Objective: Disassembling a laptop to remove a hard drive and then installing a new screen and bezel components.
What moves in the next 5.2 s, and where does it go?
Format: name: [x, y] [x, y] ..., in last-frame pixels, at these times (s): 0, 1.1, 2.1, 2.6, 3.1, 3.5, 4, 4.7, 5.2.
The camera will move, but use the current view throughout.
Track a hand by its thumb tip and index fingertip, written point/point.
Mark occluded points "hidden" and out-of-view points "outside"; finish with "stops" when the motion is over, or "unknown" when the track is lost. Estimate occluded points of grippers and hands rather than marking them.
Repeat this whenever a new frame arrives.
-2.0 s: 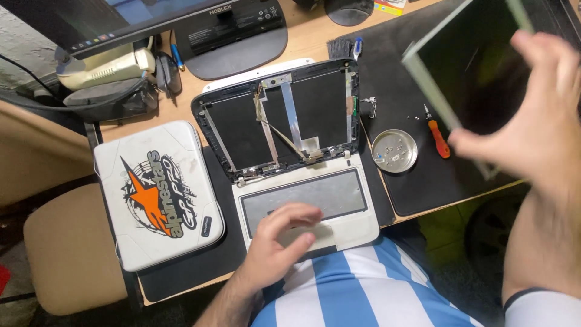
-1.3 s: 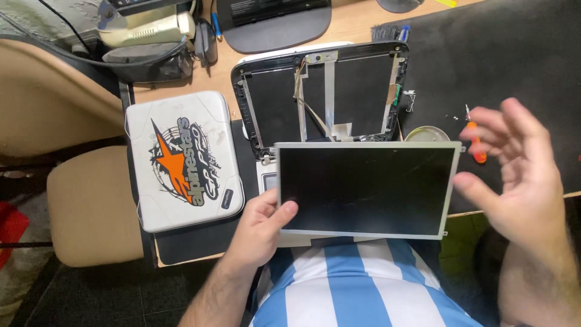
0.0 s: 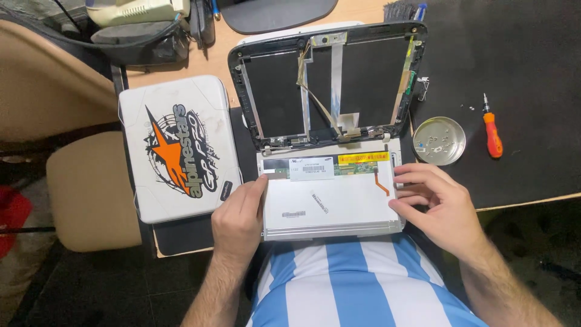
LCD screen panel: [327, 193] [334, 185] [335, 188] [342, 224] [348, 235] stops
open white laptop: [327, 145] [327, 145] [337, 143] [338, 180] [341, 192] stops
left hand: [262, 187]/[263, 178] [272, 195]/[272, 173] [269, 195]/[250, 142] [275, 217]/[258, 174] [273, 232]/[266, 187] [272, 230]/[265, 187] [269, 216]/[250, 164] [274, 212]/[249, 160] [272, 210]/[249, 160]
right hand: [393, 205]/[394, 184] [401, 215]/[398, 170] [393, 188]/[400, 154] [426, 222]/[417, 179] [452, 223]/[421, 169] [411, 244]/[397, 205] [404, 192]/[407, 164] [399, 188]/[402, 150] [409, 189]/[426, 157]

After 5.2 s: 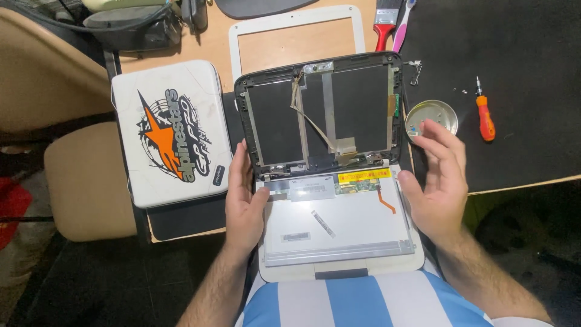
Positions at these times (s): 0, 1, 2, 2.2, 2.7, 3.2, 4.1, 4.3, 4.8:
display cable with connector: [322, 134] [318, 145] [312, 146] [311, 146] [310, 147] [305, 146] [307, 143] [306, 141] [310, 133]
left hand: [265, 193]/[241, 144] [335, 260]/[322, 183] [321, 176]/[320, 165] [318, 176]/[320, 170] [317, 177]/[317, 175] [337, 265]/[332, 187] [331, 271]/[316, 198] [330, 273]/[324, 195] [329, 274]/[319, 202]
right hand: [399, 170]/[416, 138] [343, 170]/[340, 168] [335, 171]/[331, 161] [332, 174]/[328, 165] [331, 174]/[322, 166] [330, 166]/[327, 160] [335, 162]/[338, 160] [335, 162]/[331, 155] [337, 151]/[334, 151]

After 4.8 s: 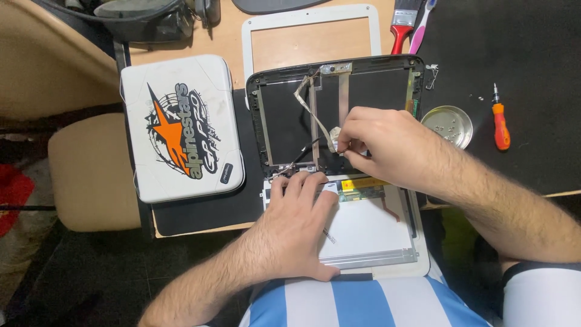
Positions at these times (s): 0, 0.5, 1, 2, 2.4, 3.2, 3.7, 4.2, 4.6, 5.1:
LCD screen panel: [343, 223] [329, 199] [327, 195] [323, 182] stops
left hand: [335, 275]/[327, 202] [322, 246]/[313, 187] [317, 240]/[313, 182] [314, 223]/[312, 171] [316, 225]/[327, 162] [321, 225]/[328, 158] [319, 223]/[325, 161] stops
right hand: [349, 151]/[346, 152] [346, 150]/[345, 150] [344, 151]/[342, 148] [346, 152]/[322, 137] [349, 146]/[326, 136] [343, 152]/[326, 134] [339, 157]/[325, 133] [346, 146]/[324, 132] [347, 147]/[325, 132] [348, 151]/[329, 135]

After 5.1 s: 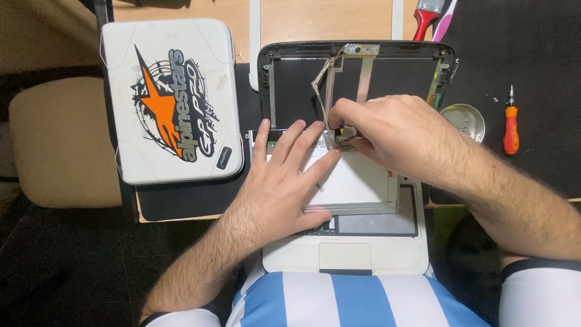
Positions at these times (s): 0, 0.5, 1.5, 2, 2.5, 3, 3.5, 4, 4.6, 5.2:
left hand: [323, 214]/[335, 154] [321, 215]/[334, 155] [332, 219]/[337, 153] [332, 218]/[335, 153] [331, 217]/[338, 151] [331, 219]/[338, 151] [332, 217]/[336, 154] [331, 215]/[341, 149] [330, 218]/[345, 145] [332, 215]/[343, 151]
right hand: [360, 142]/[341, 124] [360, 142]/[342, 125] [359, 133]/[339, 120] [356, 137]/[337, 124] [360, 145]/[341, 123] [358, 139]/[340, 122] [351, 140]/[338, 125] [359, 139]/[345, 121] [365, 145]/[346, 124] [357, 141]/[359, 127]

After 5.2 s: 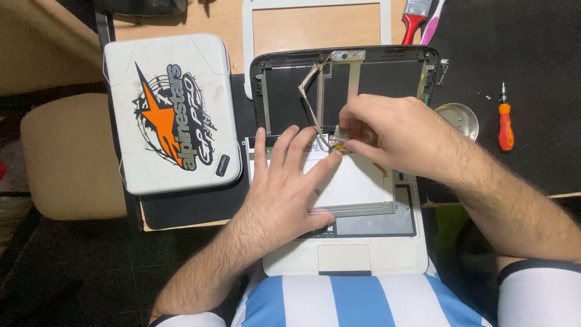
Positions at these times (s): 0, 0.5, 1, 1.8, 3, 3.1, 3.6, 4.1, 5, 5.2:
LCD screen panel: [329, 180] [330, 179] [330, 179] [330, 179] [333, 182] [340, 175] [341, 111] [349, 107] stops
display cable with connector: [315, 123] [316, 119] [316, 119] [317, 119] [325, 114] [325, 114] hidden hidden hidden hidden
left hand: [330, 218]/[336, 155] [330, 220]/[333, 156] [330, 222]/[326, 158] [329, 222]/[320, 164] [242, 170]/[254, 168] [252, 176]/[251, 160] [260, 133]/[255, 113] [261, 139]/[263, 96] [272, 157]/[253, 107] [269, 157]/[252, 107]
right hand: [350, 145]/[351, 131] [347, 139]/[352, 121] [343, 138]/[351, 121] [340, 143]/[342, 135] [416, 162]/[407, 157] [425, 155]/[415, 153] [415, 130]/[418, 112] [419, 128]/[426, 115] stops

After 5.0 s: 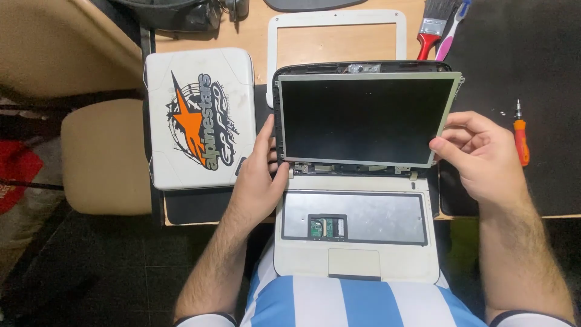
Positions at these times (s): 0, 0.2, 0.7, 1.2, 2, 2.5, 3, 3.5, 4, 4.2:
right hand: [432, 143]/[440, 126] [432, 143]/[438, 126] [427, 142]/[439, 118] [427, 138]/[433, 112] [400, 160]/[422, 96] [372, 164]/[352, 100] [373, 164]/[359, 105] [375, 163]/[362, 109] stops

